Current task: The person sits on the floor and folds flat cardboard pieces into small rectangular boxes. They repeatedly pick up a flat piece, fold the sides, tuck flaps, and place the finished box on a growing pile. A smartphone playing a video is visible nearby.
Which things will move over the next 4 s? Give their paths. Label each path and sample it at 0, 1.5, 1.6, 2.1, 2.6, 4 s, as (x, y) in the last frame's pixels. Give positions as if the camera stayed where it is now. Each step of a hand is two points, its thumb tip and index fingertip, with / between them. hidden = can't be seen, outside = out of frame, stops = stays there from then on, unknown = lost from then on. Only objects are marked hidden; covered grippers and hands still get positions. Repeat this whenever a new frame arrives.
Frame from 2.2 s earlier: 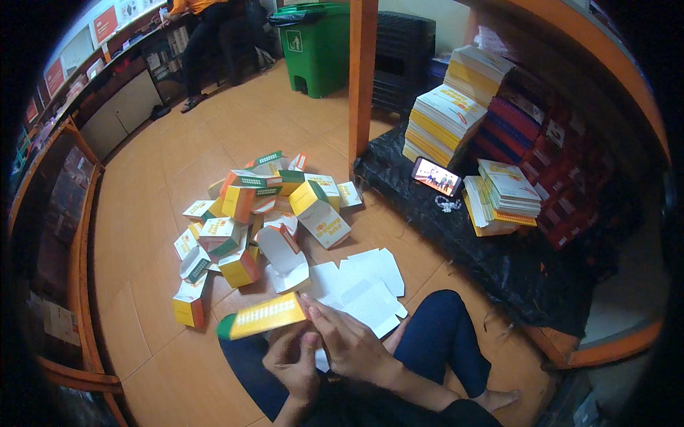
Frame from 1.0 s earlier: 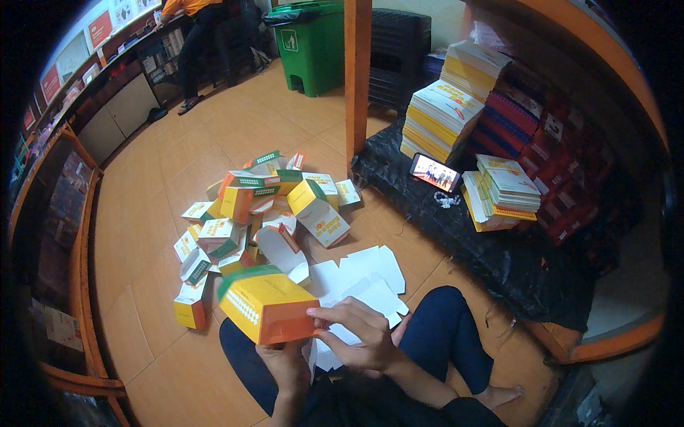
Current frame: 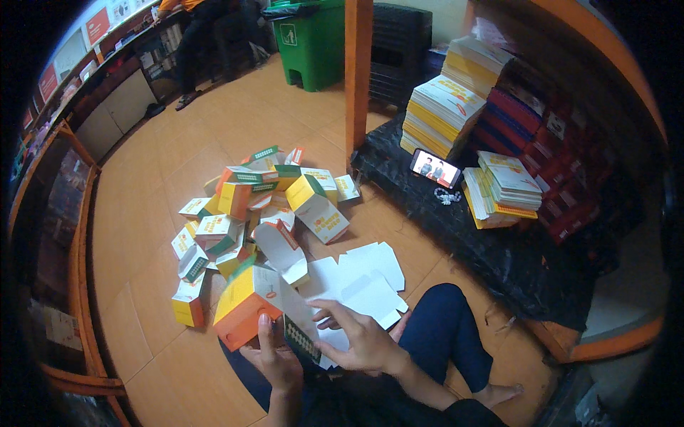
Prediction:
printed cardboard food box: (262, 307) (268, 326) (272, 326) (281, 310) (303, 296) (272, 301)
left hand: (260, 320)/(244, 309) (312, 326)/(314, 325) (314, 325)/(316, 323) (302, 328)/(292, 306) (300, 317)/(302, 301) (287, 329)/(286, 326)
right hand: (315, 351)/(311, 303) (327, 327)/(323, 315) (328, 328)/(325, 318) (332, 327)/(326, 306) (340, 326)/(331, 315) (309, 334)/(293, 319)

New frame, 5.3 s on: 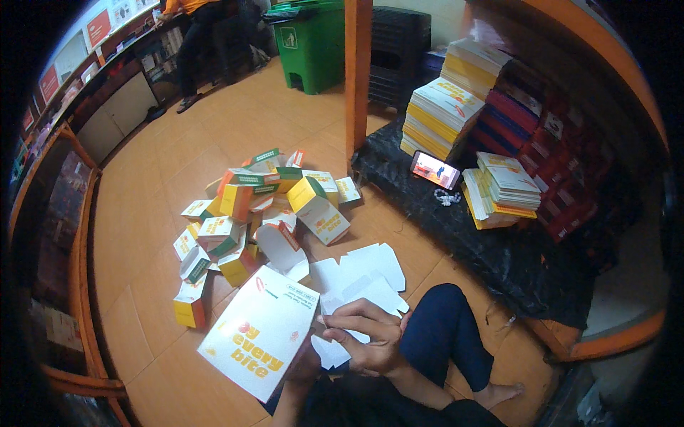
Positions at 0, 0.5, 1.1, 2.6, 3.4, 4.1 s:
printed cardboard food box: (260, 333) (269, 331) (293, 319) (306, 293) (324, 323) (338, 302)
left hand: (309, 328)/(302, 313) (314, 328)/(307, 314) (346, 337)/(331, 312) (329, 333)/(330, 322) (306, 318)/(300, 306) (333, 334)/(323, 304)
right hand: (324, 333)/(325, 317) (328, 329)/(318, 313) (349, 311)/(345, 291) (363, 304)/(363, 283) (339, 312)/(339, 303) (367, 300)/(359, 298)

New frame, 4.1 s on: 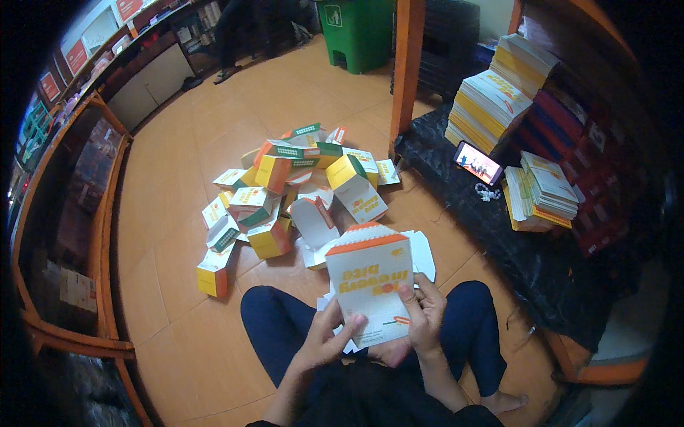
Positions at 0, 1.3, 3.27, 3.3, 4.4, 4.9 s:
printed cardboard food box: (371, 286) (299, 187) stops
printed cardboard food box: (324, 307) (379, 298) (309, 285) (309, 284) (305, 284) (324, 284)
left hand: (361, 319)/(355, 287) (300, 302)/(303, 296) (334, 312)/(330, 305) (334, 312)/(330, 305) (334, 304)/(328, 297) (342, 306)/(338, 288)
right hand: (401, 287)/(392, 285) (341, 298)/(336, 287) (346, 306)/(353, 298) (345, 308)/(353, 299) (365, 301)/(361, 281) (362, 299)/(362, 284)

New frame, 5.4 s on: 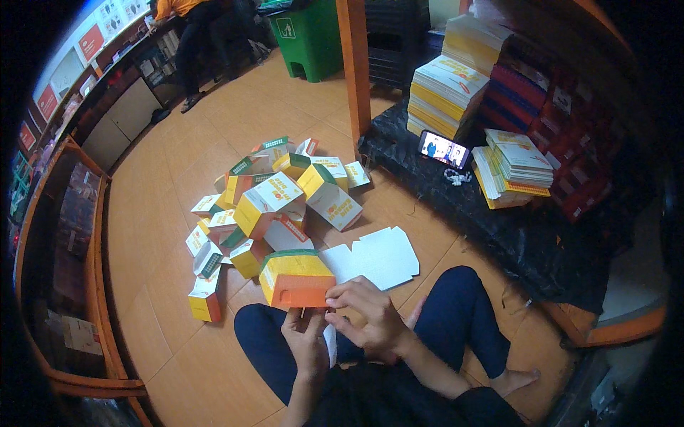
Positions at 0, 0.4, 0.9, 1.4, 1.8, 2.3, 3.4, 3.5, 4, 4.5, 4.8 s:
printed cardboard food box: (299, 283) (303, 294) (283, 274) (266, 311) (284, 313) (299, 300) (313, 316) (305, 313) (304, 307) (305, 292) (308, 306)
left hand: (318, 308)/(307, 290) (320, 308)/(303, 290) (357, 327)/(354, 315) (327, 317)/(322, 312) (321, 314)/(324, 309) (314, 319)/(309, 297) (312, 317)/(305, 316) (315, 321)/(311, 318) (315, 316)/(312, 312) stops
right hand: (331, 315)/(338, 306) (332, 320)/(331, 301) (355, 295)/(364, 297) (342, 319)/(336, 298) (342, 313)/(337, 303) (341, 324)/(330, 307) (339, 327)/(337, 316) (333, 328)/(332, 316) (327, 322)/(326, 309) (327, 316)/(327, 306) (332, 318)/(329, 307)

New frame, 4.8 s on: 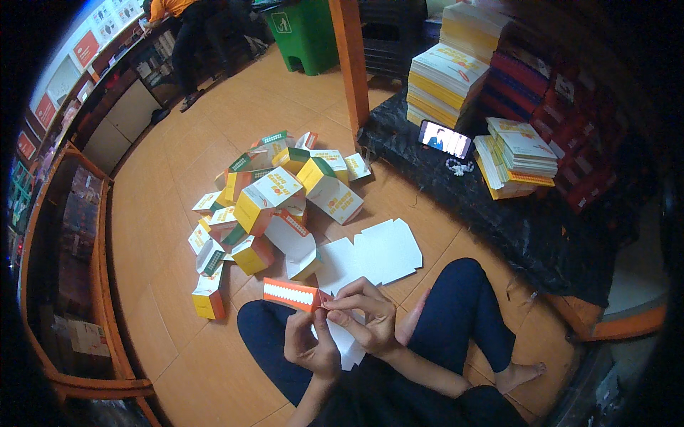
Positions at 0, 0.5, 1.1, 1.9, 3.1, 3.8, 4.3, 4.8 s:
printed cardboard food box: (307, 302) (287, 284) (269, 308) (257, 342) (280, 334) (275, 328) (291, 327) (305, 277)
left hand: (318, 312)/(316, 310) (303, 315)/(305, 310) (310, 313)/(293, 297) (313, 334)/(298, 322) (278, 319)/(272, 305) (312, 326)/(306, 311) (310, 318)/(305, 301) (304, 319)/(297, 293)
right hand: (331, 314)/(327, 304) (322, 317)/(305, 302) (336, 315)/(328, 297) (317, 340)/(315, 326) (332, 313)/(319, 289) (327, 321)/(311, 304) (328, 323)/(320, 309) (354, 279)/(349, 262)

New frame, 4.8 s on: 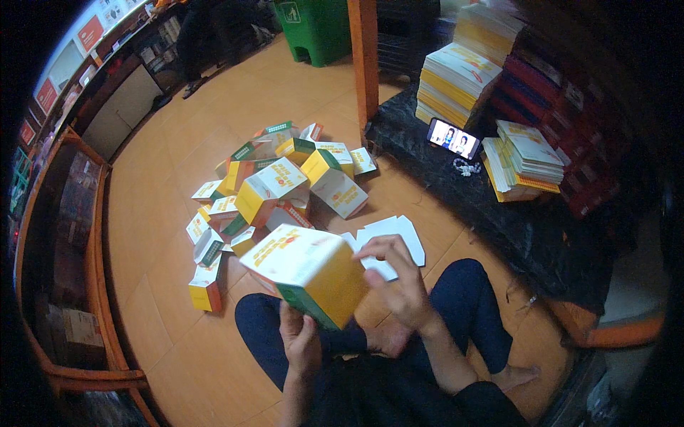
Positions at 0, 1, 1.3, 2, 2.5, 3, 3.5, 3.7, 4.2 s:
printed cardboard food box: (308, 272) (340, 312) (360, 277) (332, 158) (333, 134) stops
flat white cardboard box blank: (387, 235) (387, 235) (387, 235) (387, 235) (355, 254) (371, 261) (370, 261) (371, 260) (420, 315)
left hand: (307, 316)/(300, 288) (304, 285)/(303, 276) (359, 301)/(346, 276) (317, 281)/(312, 272) (335, 280)/(320, 275) (337, 285)/(330, 287) (338, 286)/(329, 285) (340, 286)/(331, 286) (371, 300)/(353, 287)
right hand: (363, 277)/(357, 259) (353, 303)/(350, 282) (393, 269)/(385, 268) (343, 181)/(356, 161) (414, 245)/(423, 237) (425, 249)/(432, 245) (426, 244)/(433, 239) (425, 242)/(432, 235) (487, 308)/(487, 297)

